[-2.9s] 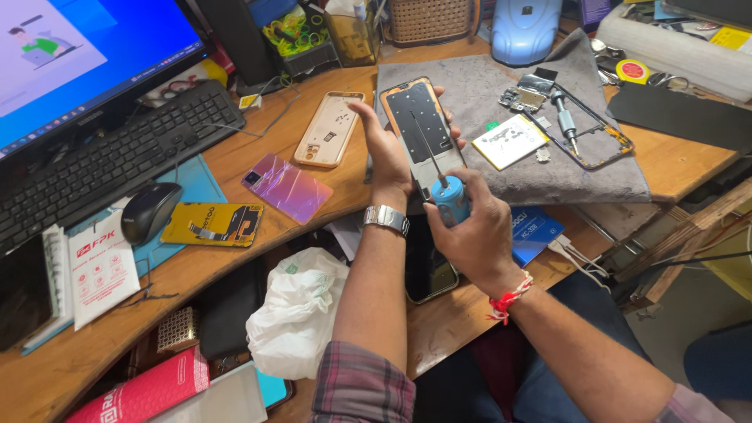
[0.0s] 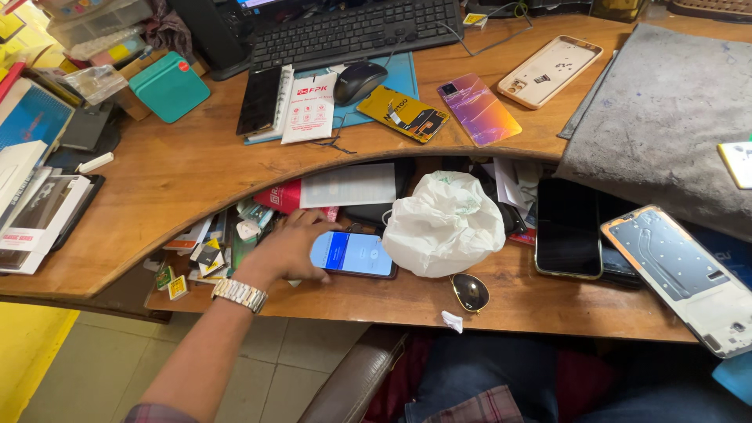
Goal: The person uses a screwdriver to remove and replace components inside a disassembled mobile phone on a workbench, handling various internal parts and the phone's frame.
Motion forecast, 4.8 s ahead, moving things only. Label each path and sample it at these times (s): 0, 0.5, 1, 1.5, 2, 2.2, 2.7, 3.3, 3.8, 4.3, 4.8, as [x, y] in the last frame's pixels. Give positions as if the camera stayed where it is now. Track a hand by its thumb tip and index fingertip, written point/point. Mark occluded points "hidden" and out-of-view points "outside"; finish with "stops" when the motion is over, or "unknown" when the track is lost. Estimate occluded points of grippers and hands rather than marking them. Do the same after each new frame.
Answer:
disassembled phone frame: hidden hidden hidden [658, 288] [721, 293] [676, 209] [688, 117] [689, 113] [681, 118] stops
blue electric screwdriver: hidden hidden hidden outside outside outside outside [722, 288] [724, 286] [724, 288] [727, 277]
smartphone with lit blue screen: [354, 255] [354, 255] [355, 261] [394, 254] stops
left hand: [327, 277]/[340, 226] [320, 280]/[337, 233] [323, 285]/[336, 216] [510, 215]/[559, 205] [699, 188]/outside [614, 152]/[725, 206] [671, 69]/[716, 111] [731, 52]/[741, 77] [727, 60]/[739, 65] stops

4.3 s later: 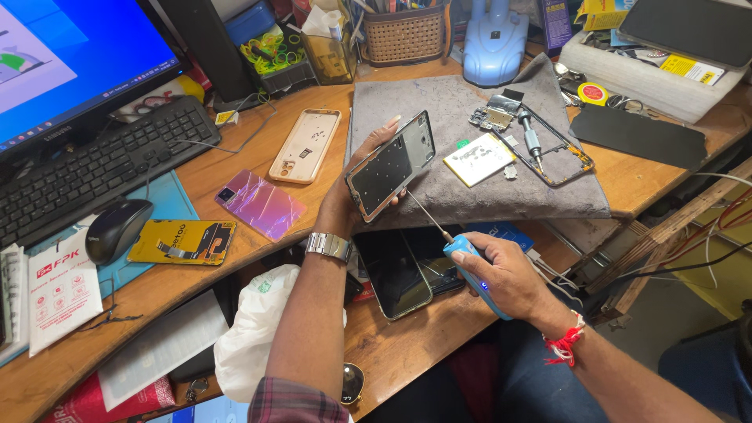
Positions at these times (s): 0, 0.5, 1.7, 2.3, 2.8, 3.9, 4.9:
blue electric screwdriver: [476, 273] [472, 265] [490, 239] [491, 229] [517, 201] [518, 198] [489, 210]
left hand: [388, 127]/[398, 119] [385, 126]/[398, 119] [395, 135]/[410, 131] [392, 139]/[408, 127] [396, 138]/[415, 135] [400, 152]/[417, 136] [396, 163]/[419, 134]
right hand: [456, 253]/[447, 252] [452, 257]/[449, 252] [476, 247]/[478, 229] [480, 242]/[482, 217] [505, 217]/[507, 181] [504, 216]/[508, 177] [475, 231]/[473, 186]

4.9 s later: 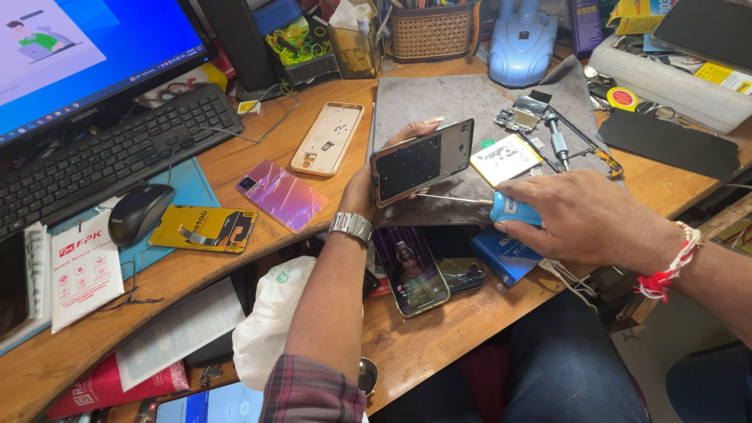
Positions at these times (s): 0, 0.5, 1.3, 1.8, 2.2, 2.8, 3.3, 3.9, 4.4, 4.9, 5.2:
blue electric screwdriver: [516, 210] [514, 208] [513, 197] [506, 193] [513, 187] [499, 190] [499, 191] [492, 191] [490, 191] [487, 190] [478, 190]
left hand: [421, 158]/[445, 131] [427, 164]/[446, 132] [422, 160]/[442, 128] [422, 159]/[442, 128] [420, 158]/[440, 126] [412, 146]/[436, 123] [416, 168]/[444, 128] [424, 174]/[442, 135] [437, 186]/[444, 142] [425, 177]/[437, 135] [429, 185]/[437, 139]
right hand: [501, 231]/[500, 185] [502, 231]/[501, 186] [498, 223]/[492, 178] [499, 218]/[486, 173] [508, 211]/[491, 167] [494, 215]/[478, 169] [491, 217]/[476, 170] [481, 217]/[468, 171] [482, 217]/[465, 171] [484, 212]/[461, 169] [478, 215]/[456, 170]

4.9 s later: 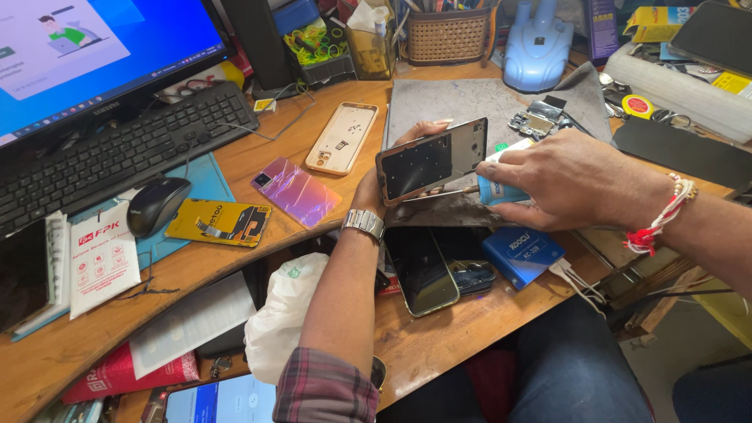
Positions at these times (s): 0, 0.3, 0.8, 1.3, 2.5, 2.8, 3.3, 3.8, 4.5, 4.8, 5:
disassembled phone frame: [432, 161] [430, 160] [427, 160] [429, 162] [408, 152] [404, 152] stops
blue electric screwdriver: [502, 190] [493, 191] [495, 189] [497, 190] [481, 238] [470, 262] [459, 286] [450, 291] [443, 292] stops
left hand: [438, 177]/[451, 136] [442, 185]/[451, 139] [434, 165]/[442, 127] [422, 149]/[439, 128] [392, 116]/[431, 140] [386, 120]/[429, 142] [381, 121]/[425, 139] stops
right hand: [498, 213]/[476, 169] [493, 215]/[471, 171] [495, 212]/[472, 169] [495, 213]/[473, 170] [471, 256]/[464, 209] [458, 276]/[462, 236] [444, 295]/[453, 259] [435, 296]/[441, 271] [428, 297]/[433, 275] stops

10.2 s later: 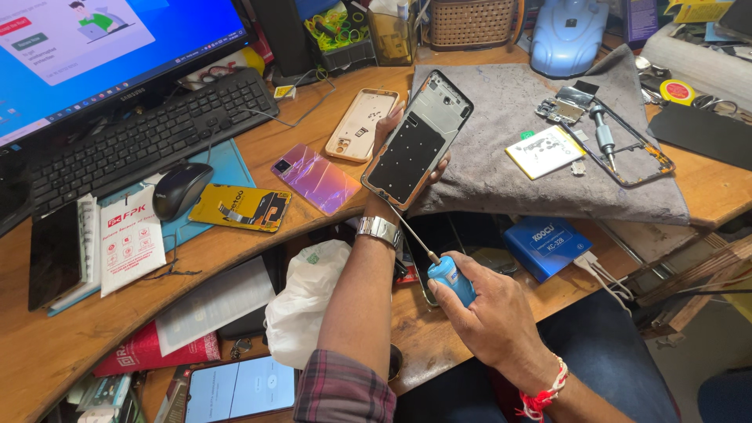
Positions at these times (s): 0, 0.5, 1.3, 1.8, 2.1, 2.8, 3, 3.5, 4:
blue electric screwdriver: [451, 281] [450, 280] [453, 270] [460, 268] [464, 267] [467, 261] [475, 260] [463, 255] [456, 257]
right hand: [435, 284]/[440, 260] [434, 284]/[439, 261] [439, 279]/[449, 249] [443, 276]/[455, 243] [447, 275]/[461, 241] [452, 270]/[467, 234] [456, 268]/[471, 232] [449, 267]/[463, 232] [441, 264]/[451, 232]

